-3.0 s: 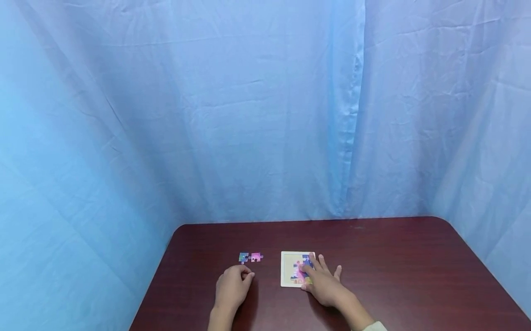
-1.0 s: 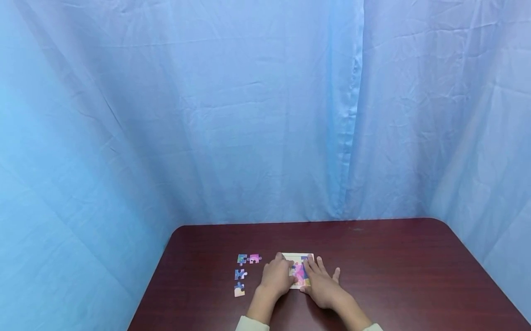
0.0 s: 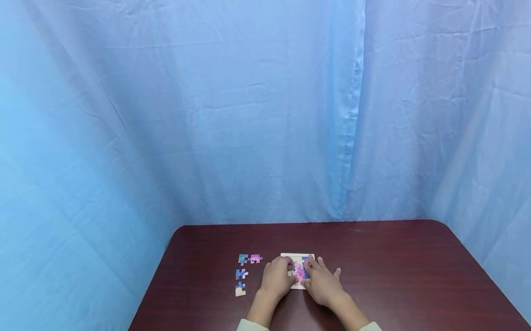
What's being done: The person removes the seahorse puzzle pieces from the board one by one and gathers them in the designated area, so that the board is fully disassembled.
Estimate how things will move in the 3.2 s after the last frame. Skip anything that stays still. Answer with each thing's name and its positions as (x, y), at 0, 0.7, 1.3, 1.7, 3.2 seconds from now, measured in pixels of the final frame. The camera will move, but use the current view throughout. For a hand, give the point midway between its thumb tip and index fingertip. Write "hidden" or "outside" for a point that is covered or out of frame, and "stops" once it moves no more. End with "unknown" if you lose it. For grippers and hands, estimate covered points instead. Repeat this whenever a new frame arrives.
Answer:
pink center puzzle piece: (298, 269) (294, 267) (282, 268) (270, 269) (255, 272)
left hand: (299, 270) (295, 263) (284, 264) (272, 263) (257, 265)

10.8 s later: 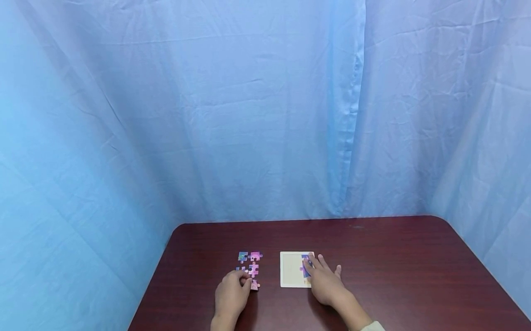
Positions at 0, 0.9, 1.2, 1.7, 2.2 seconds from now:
left hand: (255, 277) (265, 279) (274, 280) (286, 282) (300, 288)

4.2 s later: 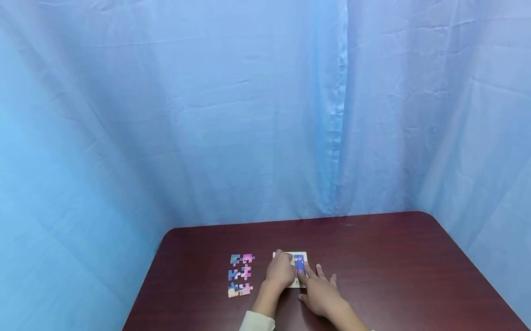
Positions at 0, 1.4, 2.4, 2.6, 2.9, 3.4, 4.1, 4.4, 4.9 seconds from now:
blue and purple corner puzzle piece: (300, 260) (300, 259) (287, 259) (284, 259) (273, 253) (263, 253) stops
left hand: (296, 262) (302, 253) (288, 253) (285, 252) (275, 247) (265, 247) (262, 250) (262, 249) (266, 248)

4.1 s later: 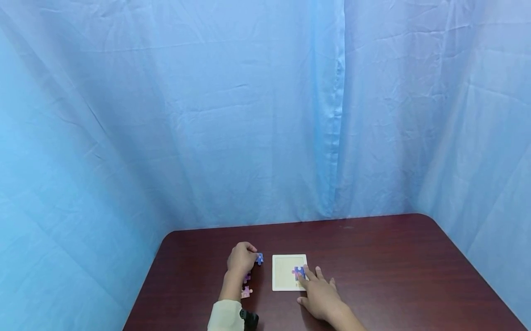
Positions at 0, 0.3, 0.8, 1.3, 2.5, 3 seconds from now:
left hand: (262, 252) (261, 252) (265, 250) (285, 259) (298, 271) (298, 271)
right hand: (301, 286) (301, 286) (301, 286) (301, 286) (303, 277) (308, 272)

